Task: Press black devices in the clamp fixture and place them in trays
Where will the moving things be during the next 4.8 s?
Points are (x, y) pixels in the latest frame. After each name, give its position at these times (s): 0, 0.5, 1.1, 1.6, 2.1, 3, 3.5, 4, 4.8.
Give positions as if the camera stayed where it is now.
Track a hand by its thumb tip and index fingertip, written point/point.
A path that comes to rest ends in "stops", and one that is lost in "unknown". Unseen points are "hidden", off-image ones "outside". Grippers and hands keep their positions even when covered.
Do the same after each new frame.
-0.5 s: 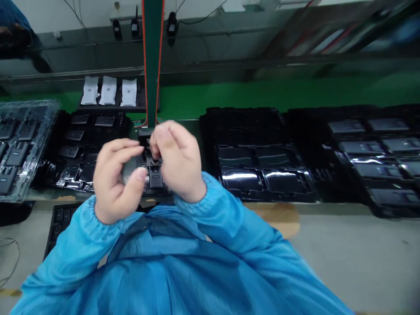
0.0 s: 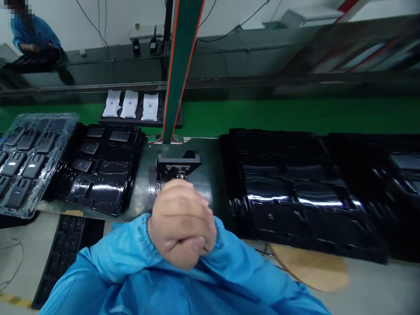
black device: (168, 202) (168, 202) (169, 202) (166, 207) (174, 232) (323, 141) (297, 142) (296, 146) (296, 146)

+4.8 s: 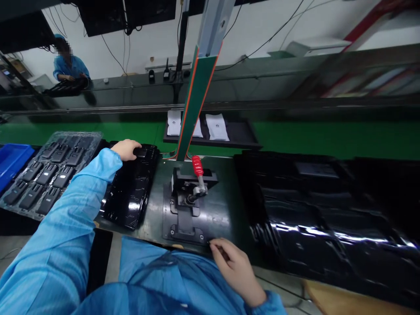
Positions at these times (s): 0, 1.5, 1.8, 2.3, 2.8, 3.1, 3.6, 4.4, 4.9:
black device: (139, 151) (191, 242) (190, 240) (189, 235) (189, 233) (189, 231) (189, 231) (191, 230) (188, 233)
left hand: (134, 157)/(142, 147) (179, 242)/(178, 227) (182, 240)/(180, 225) (182, 236)/(181, 222) (184, 236)/(181, 220) (184, 235)/(181, 219) (183, 236)/(181, 219) (182, 233)/(181, 218) (177, 225)/(180, 214)
right hand: (212, 244)/(210, 246) (189, 263)/(183, 239) (191, 250)/(185, 229) (191, 244)/(185, 222) (192, 240)/(187, 220) (193, 239)/(186, 219) (192, 239)/(186, 219) (197, 228)/(191, 212) (192, 230)/(187, 212)

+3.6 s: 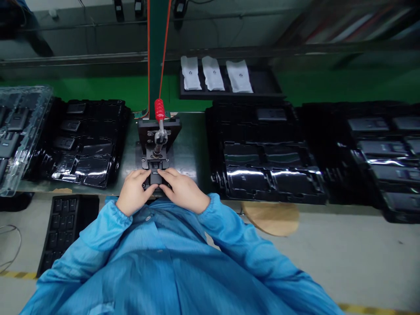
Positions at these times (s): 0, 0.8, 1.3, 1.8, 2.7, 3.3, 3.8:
left hand: (155, 184)/(153, 171) (153, 183)/(153, 170) (149, 177)/(152, 167) (150, 179)/(152, 169) (149, 185)/(150, 172) (111, 178)/(110, 166) (158, 162)/(164, 135)
right hand: (162, 185)/(157, 171) (165, 176)/(161, 164) (162, 178)/(159, 164) (158, 184)/(158, 166) (168, 176)/(165, 162) (147, 79)/(150, 82) (161, 152)/(165, 170)

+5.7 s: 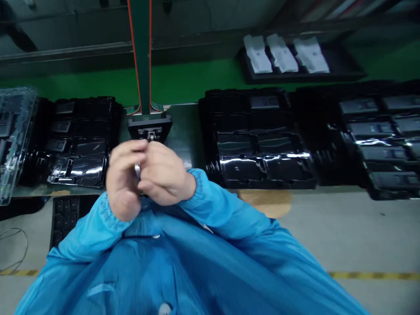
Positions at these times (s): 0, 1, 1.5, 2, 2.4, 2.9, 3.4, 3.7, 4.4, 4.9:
black device: hidden (150, 170) (155, 189) (180, 188) (248, 99) (232, 95) (226, 100) stops
left hand: (129, 188)/(139, 159) (150, 166)/(145, 161) (154, 186)/(148, 174) (175, 186)/(167, 172) (169, 192)/(162, 181) (145, 195)/(141, 186) (96, 152)/(95, 148) (66, 131)/(68, 124) (60, 135)/(71, 123) (71, 134)/(67, 122)
right hand: (138, 184)/(136, 182) (173, 175)/(171, 179) (162, 180)/(163, 175) (192, 181)/(192, 170) (266, 97)/(278, 94) (247, 89)/(245, 97) (246, 95)/(242, 103) (227, 119)/(228, 118) (212, 185)/(210, 179) (175, 192)/(172, 191)

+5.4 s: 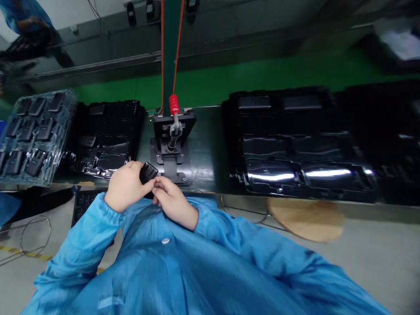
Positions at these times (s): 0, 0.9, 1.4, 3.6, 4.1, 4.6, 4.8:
black device: (149, 172) (170, 167) (170, 168) hidden (169, 162) (171, 168) (172, 168)
left hand: (151, 180)/(143, 170) (168, 178)/(166, 164) (168, 178)/(166, 162) (207, 170)/(199, 169) (149, 148)/(151, 142) (168, 166)/(165, 165) (171, 163)/(165, 162)
right hand: (151, 187)/(149, 185) (174, 162)/(176, 168) (174, 165)/(178, 171) (166, 138)/(159, 121) unknown

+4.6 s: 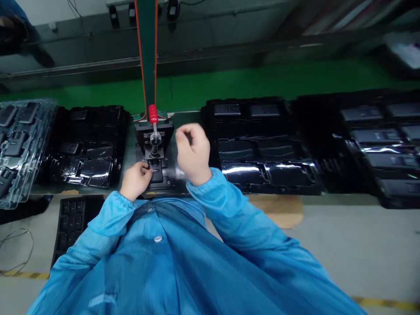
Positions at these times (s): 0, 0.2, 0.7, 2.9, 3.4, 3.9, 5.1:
black device: (156, 171) (157, 172) (157, 184) (269, 126) stops
black device: (79, 115) (79, 115) (79, 115) (79, 115) (80, 115) (81, 113) (153, 174)
left hand: (153, 170)/(150, 169) (155, 167)/(150, 166) (156, 181)/(149, 173) (76, 143)/(79, 139) (80, 122)/(86, 112) (78, 121)/(85, 109) (152, 178)/(149, 167)
right hand: (181, 132)/(178, 136) (178, 166)/(176, 171) (164, 179)/(166, 176) unknown

